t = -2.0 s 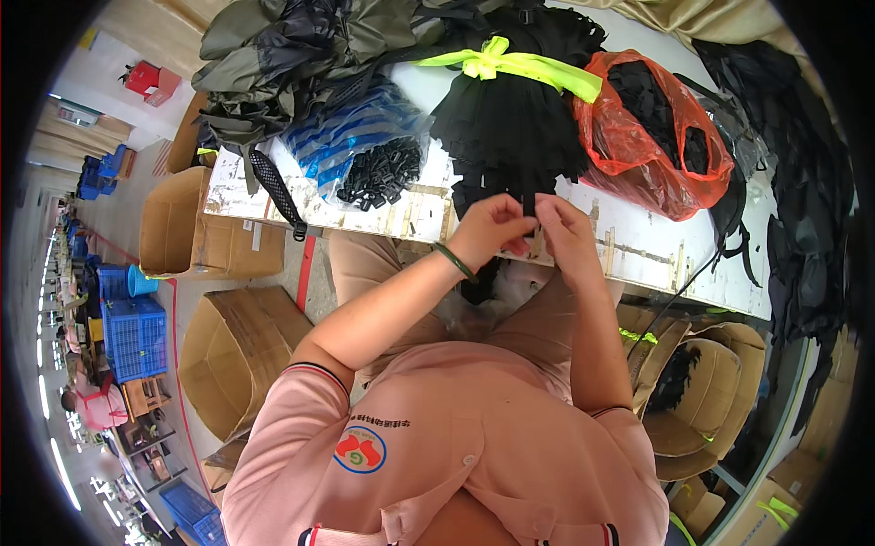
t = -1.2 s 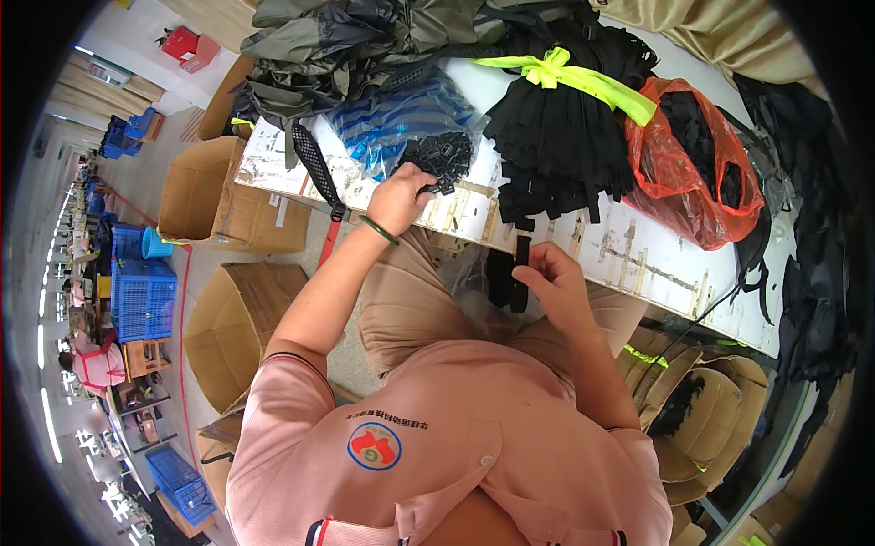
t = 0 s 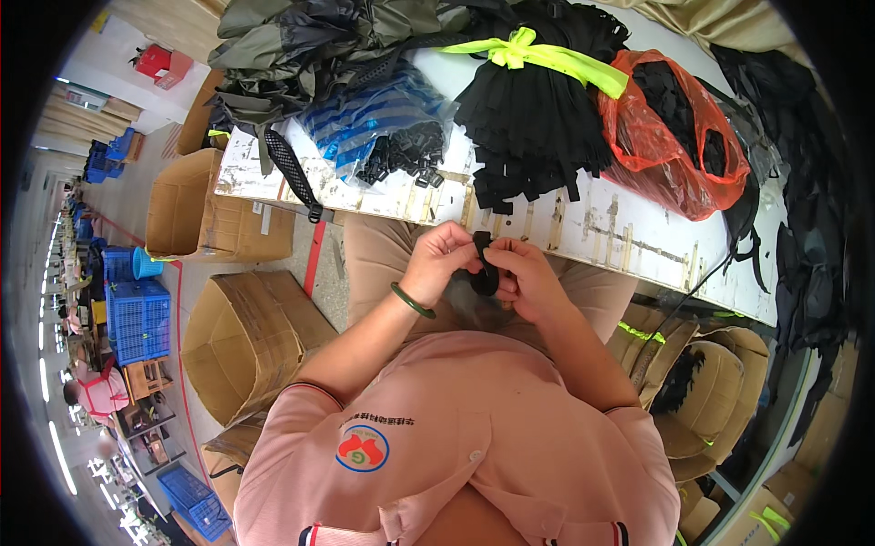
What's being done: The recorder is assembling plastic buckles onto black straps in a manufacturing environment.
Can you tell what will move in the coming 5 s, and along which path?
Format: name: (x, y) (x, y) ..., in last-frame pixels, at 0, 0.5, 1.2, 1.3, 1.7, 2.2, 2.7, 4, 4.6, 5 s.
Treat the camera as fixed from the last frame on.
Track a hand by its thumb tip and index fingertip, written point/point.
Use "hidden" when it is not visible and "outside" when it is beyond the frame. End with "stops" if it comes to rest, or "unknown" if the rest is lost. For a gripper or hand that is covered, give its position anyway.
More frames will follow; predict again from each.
black webbing strap: (485, 277) (482, 283) (481, 269) (514, 308) (489, 294) (492, 303) (475, 302) (448, 313) (445, 311) (437, 324)
black plastic buckle: (480, 242) (483, 248) (478, 253) (464, 258) (485, 251) (485, 261) hidden hidden hidden hidden
small black fabric loop: hidden hidden hidden hidden hidden hidden (501, 210) (505, 205) (506, 204) (518, 224)
left hand: (474, 246)/(470, 246) (479, 256)/(473, 255) (468, 249)/(470, 251) (461, 246)/(460, 248) (472, 259)/(469, 252) (480, 277)/(477, 261) (489, 301)/(488, 290) (477, 262)/(487, 269) (472, 260)/(487, 270) (478, 265)/(478, 269)
right hand: (494, 252)/(498, 259) (499, 255)/(498, 260) (501, 294)/(505, 288) (545, 324)/(550, 318) (489, 270)/(496, 271) (492, 272)/(496, 272) (513, 254)/(515, 257) (498, 216)/(510, 199) (502, 205)/(514, 197) (519, 233)/(523, 223)

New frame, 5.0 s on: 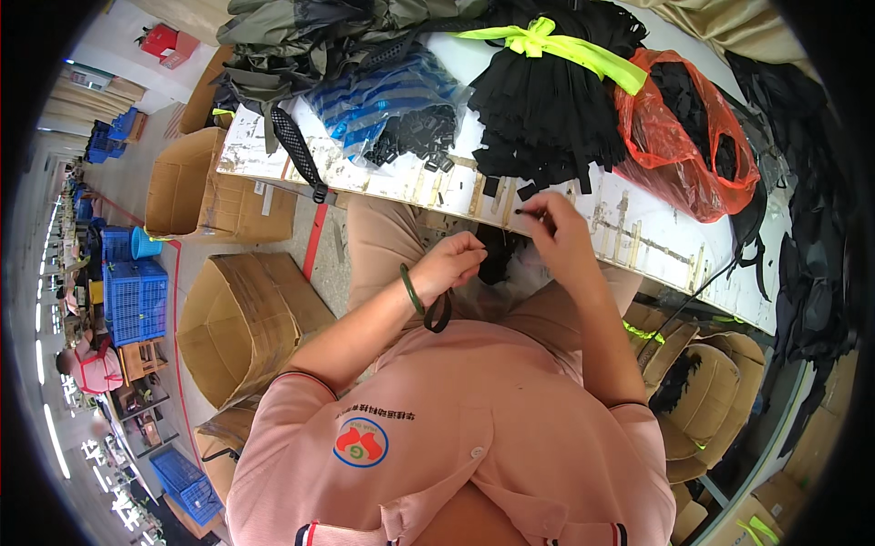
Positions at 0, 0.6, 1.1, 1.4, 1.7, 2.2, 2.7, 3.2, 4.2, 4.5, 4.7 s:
black webbing strap: (440, 311) (440, 316) (440, 320) (450, 304) (473, 285) (483, 252) (490, 294) (476, 282) (527, 270) (562, 253) (505, 260)
small black fabric loop: (530, 213) (495, 261) (495, 265) (495, 250) (497, 235) (501, 238) hidden hidden hidden hidden hidden
left hand: (486, 253)/(485, 256) (486, 267)/(494, 266) (490, 268)/(500, 267) (488, 253)/(493, 251) (492, 241)/(495, 235) (489, 240)/(492, 232) (497, 307)/(494, 294) (500, 254)/(509, 254) (515, 277)/(515, 283) (503, 275)/(505, 271) (516, 274)/(515, 249)
right hand: (530, 222)/(534, 212) (508, 265)/(501, 255) (508, 270)/(501, 261) (509, 252)/(511, 245) (506, 261)/(506, 252) (510, 250)/(510, 245) (509, 285)/(518, 277) (512, 273)/(516, 270) (545, 258)/(546, 263) (638, 224)/(627, 227) (589, 195)/(598, 195)

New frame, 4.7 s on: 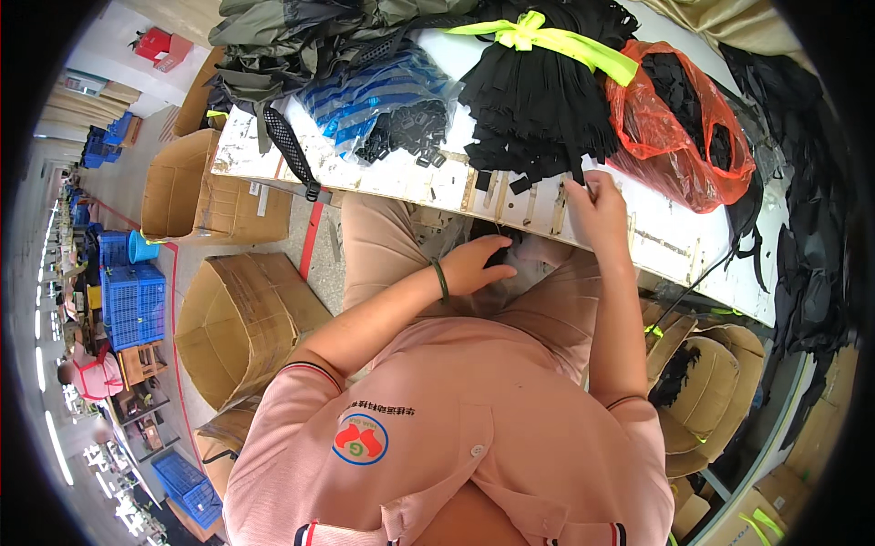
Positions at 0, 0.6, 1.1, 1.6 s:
black webbing strap: (577, 169) (542, 202) (544, 204) (559, 196)
left hand: (509, 268)/(507, 242) (501, 276)/(495, 275) (486, 241)/(494, 241) (478, 266)/(485, 263)
right hand: (580, 186)/(589, 185) (555, 168)/(550, 175) (563, 168)/(567, 174) (571, 176)/(571, 175)

